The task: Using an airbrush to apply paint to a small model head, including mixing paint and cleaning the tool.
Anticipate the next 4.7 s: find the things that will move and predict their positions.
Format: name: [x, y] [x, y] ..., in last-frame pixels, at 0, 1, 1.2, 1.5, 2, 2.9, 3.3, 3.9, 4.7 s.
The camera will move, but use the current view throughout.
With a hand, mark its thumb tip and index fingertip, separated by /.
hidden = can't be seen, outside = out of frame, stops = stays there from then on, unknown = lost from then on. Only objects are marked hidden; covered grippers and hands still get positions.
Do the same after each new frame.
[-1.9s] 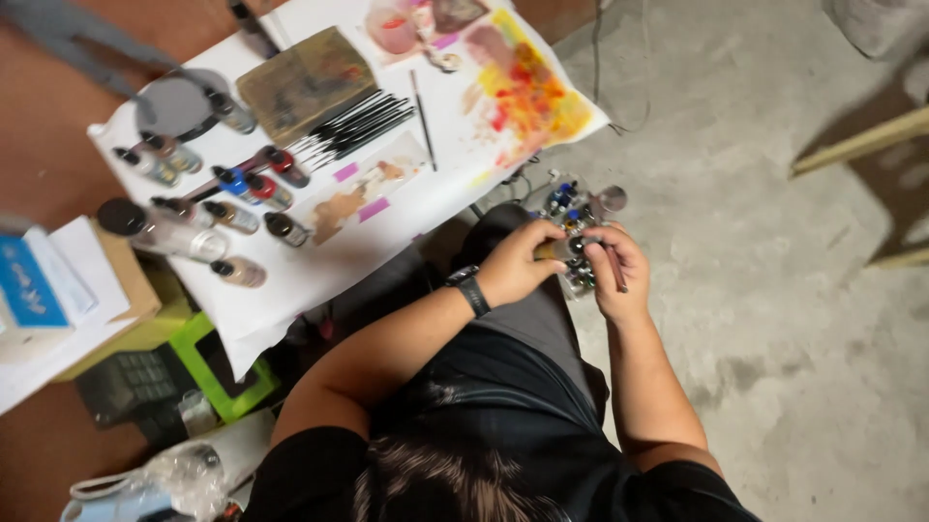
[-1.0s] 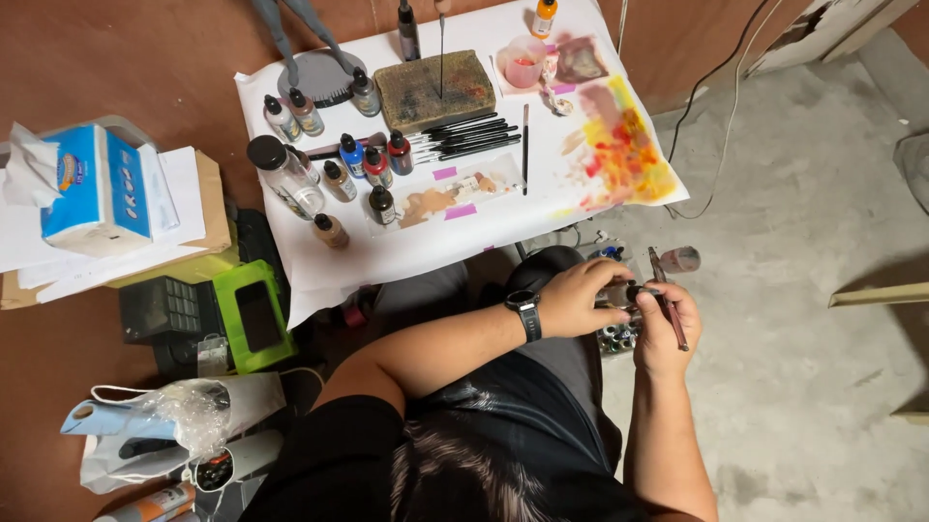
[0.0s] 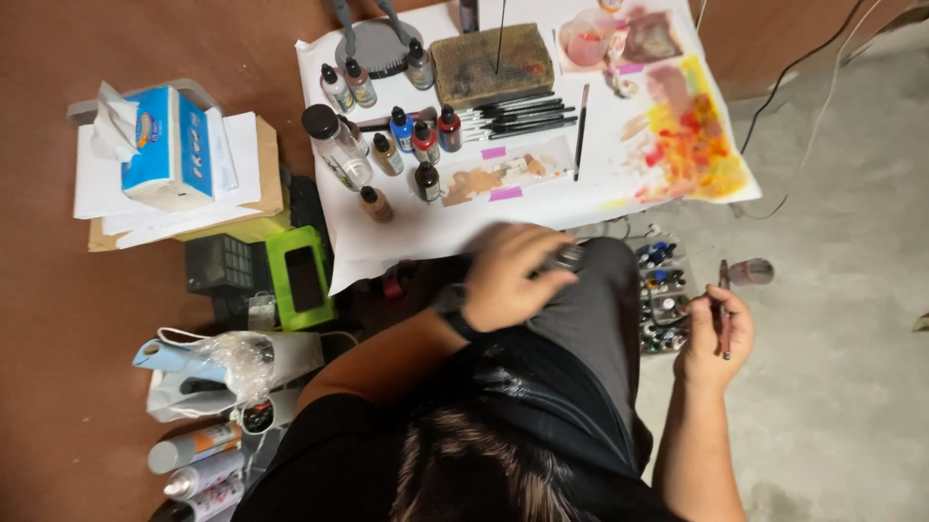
airbrush with paint cup: [724, 307] [695, 305] [696, 305] [694, 304] [677, 325] [692, 328] [719, 347] [693, 353] [687, 353]
small paint dropper bottle: [560, 261] [389, 169] [388, 175] [391, 185] stops
large clear plastic bottle: [340, 149] [340, 149] [340, 149] [340, 149] [261, 177] [623, 327] [611, 350] [654, 265] [695, 267]
wide black bottle cap: [319, 120] [319, 120] [319, 120] [319, 120] [223, 145] [559, 289] [692, 345] [688, 337] [688, 334]
left hand: [570, 275]/[572, 240] [410, 189]/[378, 156] [404, 194]/[366, 153] [344, 160]/[303, 124] [295, 183]/[237, 137] [636, 344]/[643, 297] [631, 337]/[583, 354] [653, 288]/[681, 241] [706, 284]/[715, 245]
right hand: [695, 299]/[712, 291] [676, 297]/[679, 302] [679, 297]/[679, 307] [674, 297]/[672, 301] [649, 308]/[655, 301] [663, 309]/[672, 315] [691, 370]/[675, 324] [659, 332]/[679, 323] [656, 326]/[676, 324]

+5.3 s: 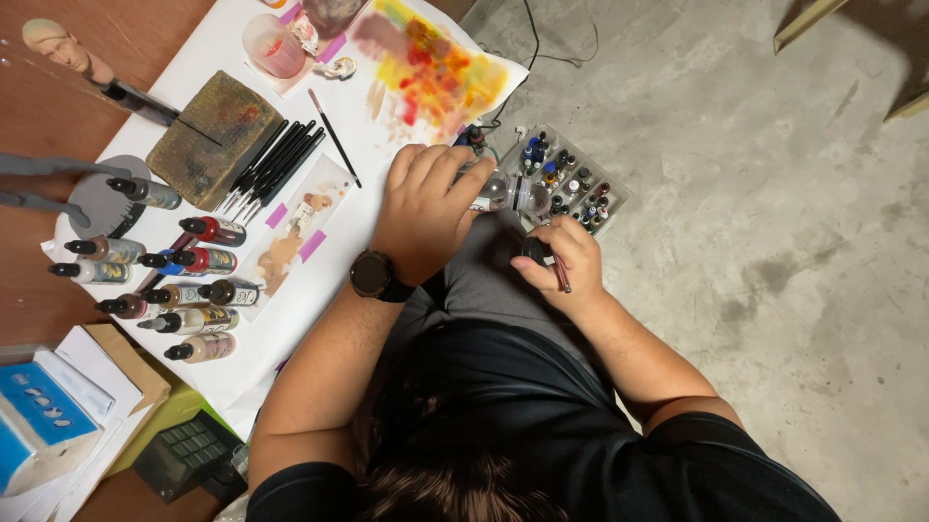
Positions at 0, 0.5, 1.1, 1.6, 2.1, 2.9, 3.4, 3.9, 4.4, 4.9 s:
airbrush with paint cup: [556, 258] [556, 258] [558, 260] [572, 258] [550, 249] [520, 208] [533, 183] [552, 171] [551, 173] [556, 179]
large clear plastic bottle: [492, 193] [492, 191] [491, 190] [486, 223] [483, 292] [474, 245] [176, 407] [151, 342] [140, 335] [140, 335]
wide black bottle cap: [534, 251] [534, 251] [535, 251] [548, 252] [526, 258] [301, 345] [132, 411] [103, 346] [79, 340] [79, 340]
left hand: [486, 183]/[491, 162] [479, 176]/[494, 160] [481, 181]/[493, 161] [507, 247]/[493, 191] [501, 285]/[508, 279] [480, 257]/[449, 223] [208, 387]/[127, 395] [166, 344]/[110, 343] [156, 357]/[68, 369] [284, 359]/[293, 352]
right hand: [514, 258]/[531, 240] [513, 258]/[531, 241] [517, 261]/[530, 241] [532, 271]/[540, 236] [522, 287]/[511, 240] [487, 207]/[503, 208] [516, 183]/[510, 187] [542, 165]/[535, 178] [540, 170]/[535, 183] [543, 174]/[542, 188]

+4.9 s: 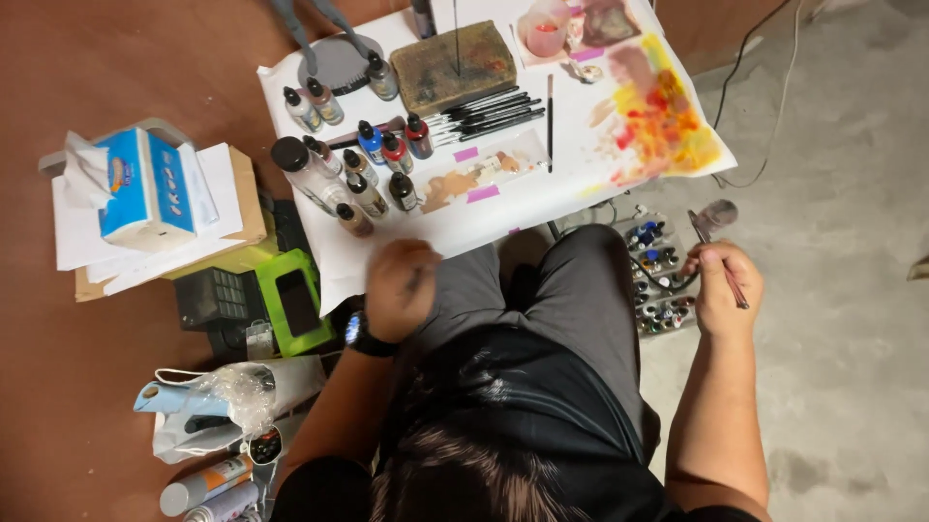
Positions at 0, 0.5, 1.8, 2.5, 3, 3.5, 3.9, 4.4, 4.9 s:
airbrush with paint cup: [717, 260] [721, 261] [737, 262] [733, 253] [734, 257] [733, 245] [734, 245] [725, 161] [693, 144]
white tissue: [86, 171] [86, 171] [86, 171] [68, 154] outside [469, 367] [535, 232] [663, 119] [639, 122]
left hand: [420, 265]/[438, 263] [470, 279]/[488, 282] [164, 204]/[171, 205] [45, 177]/[53, 176] outside [448, 389]/[465, 350] [508, 235]/[513, 209] [627, 129]/[658, 103] [650, 129]/[654, 94]
right hand: [709, 249]/[697, 260] [716, 255]/[706, 259] [729, 254]/[722, 265] [729, 243]/[717, 255] [728, 246]/[719, 256] [719, 242]/[711, 247] [721, 239]/[729, 219] [709, 155]/[723, 134] [686, 136]/[696, 116]

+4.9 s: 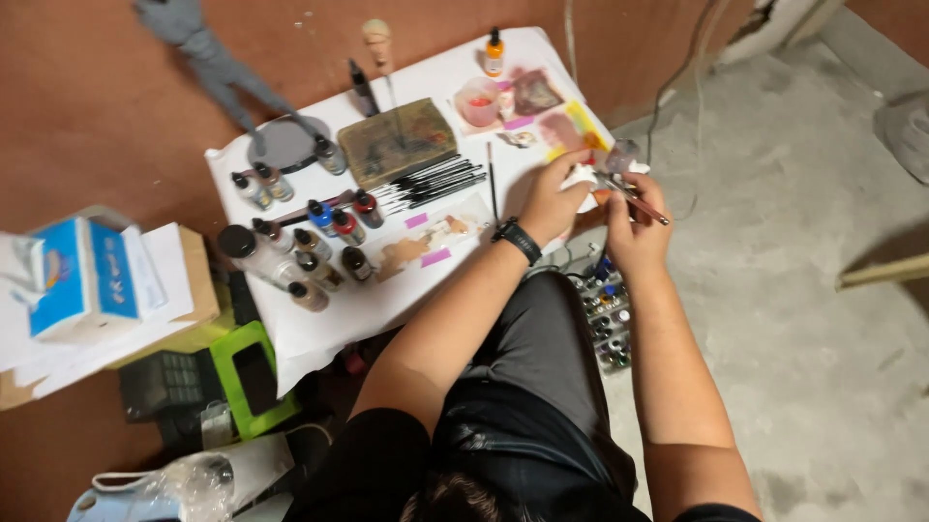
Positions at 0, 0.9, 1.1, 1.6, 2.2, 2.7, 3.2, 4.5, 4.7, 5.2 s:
airbrush with paint cup: [631, 197] [612, 180] stops
left hand: [592, 183]/[591, 153] [571, 175]/[570, 148] [570, 175]/[569, 149] [569, 176]/[567, 148] [567, 176]/[566, 148] [566, 176]/[565, 149] [565, 175]/[564, 149] [564, 176]/[561, 150] [563, 175]/[561, 149] [571, 173]/[565, 149]
right hand: [624, 191]/[630, 173] [603, 179]/[607, 167] stops

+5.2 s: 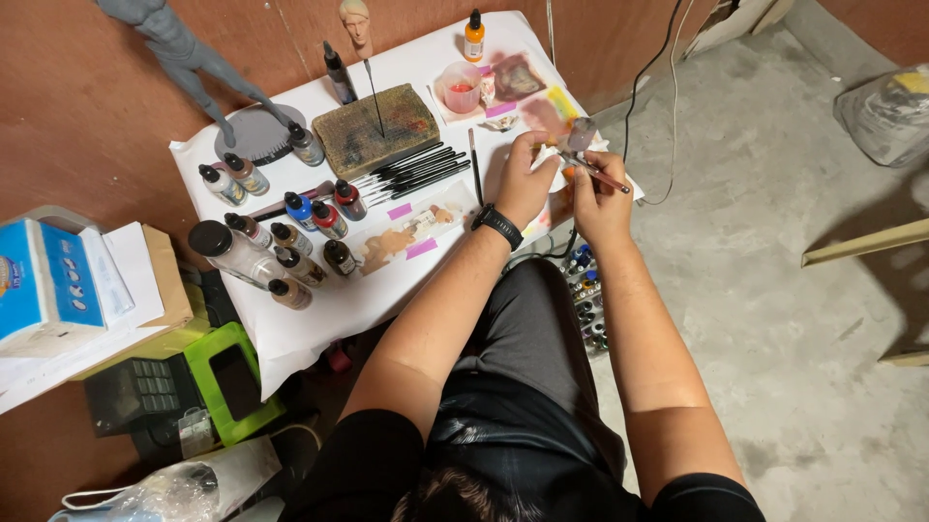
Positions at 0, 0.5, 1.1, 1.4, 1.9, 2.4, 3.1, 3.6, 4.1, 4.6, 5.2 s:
airbrush with paint cup: [592, 171] [623, 182] [608, 164] [607, 177] [606, 183] [590, 232] [589, 271] [602, 264] [620, 266] [626, 272] [630, 274]
white tissue: [550, 165] [541, 143] [497, 120] [497, 120] [498, 122] [425, 80] [420, 81] [417, 82] [423, 98] stops
left hand: [552, 159]/[545, 135] [523, 150]/[522, 133] [511, 151]/[517, 142] [521, 161]/[513, 140] [501, 156]/[501, 141] [447, 102]/[427, 92] [445, 108]/[429, 103] [457, 112]/[442, 105] [416, 112]/[418, 123] [359, 83]/[346, 71] [355, 78]/[358, 66]
right hand: [584, 167]/[588, 155] [611, 177]/[618, 160] [598, 165]/[601, 156] [597, 176]/[602, 164] [598, 183]/[602, 169] [580, 219]/[572, 211] [579, 266]/[565, 260] [584, 255]/[576, 250] [598, 261]/[599, 271] [609, 265]/[605, 264] [612, 268]/[609, 267]

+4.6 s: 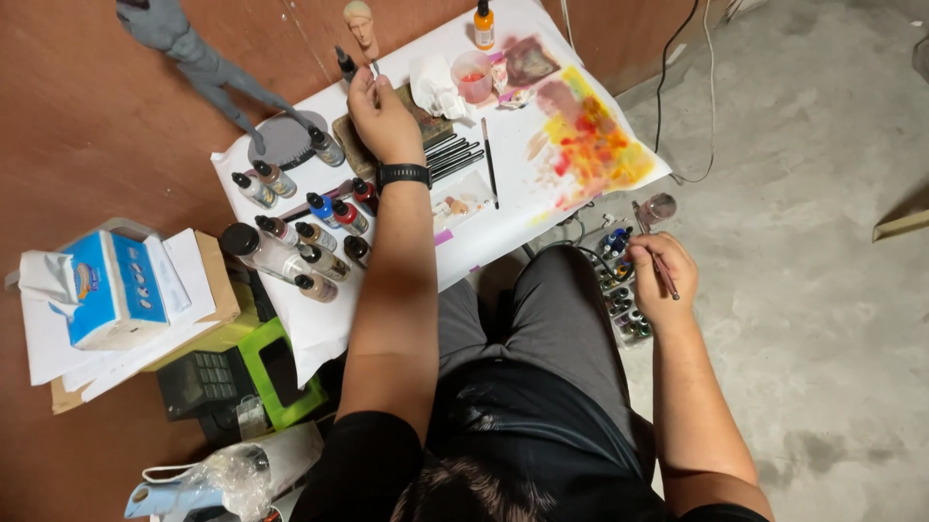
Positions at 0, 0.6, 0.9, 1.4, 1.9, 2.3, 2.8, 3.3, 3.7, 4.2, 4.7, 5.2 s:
airbrush with paint cup: [653, 251] [657, 253] [657, 254] [654, 255] [717, 234] [799, 256] [784, 269] [800, 270] [810, 252] [801, 247] [791, 253] [790, 255]
small model head on a stick: [360, 28] [355, 21] [352, 27] [338, 21] [546, 62] [659, 136] [704, 150] [729, 149] [734, 150] stops
left hand: [376, 81]/[364, 70] [373, 76]/[375, 64] [372, 81]/[378, 67] [368, 75]/[368, 62] [534, 130]/[542, 142] [628, 188]/[637, 189] [663, 195]/[670, 194] [682, 198]/[691, 194] stops
right hand: [635, 245]/[630, 244] [638, 247]/[635, 247] [637, 248]/[634, 247] [635, 248]/[632, 246] [705, 226]/[717, 209] [785, 241]/[813, 224] [777, 254]/[794, 242] [793, 253]/[808, 242] [801, 239]/[817, 226] [792, 235]/[806, 227] [782, 239]/[798, 232] [783, 242]/[799, 235]

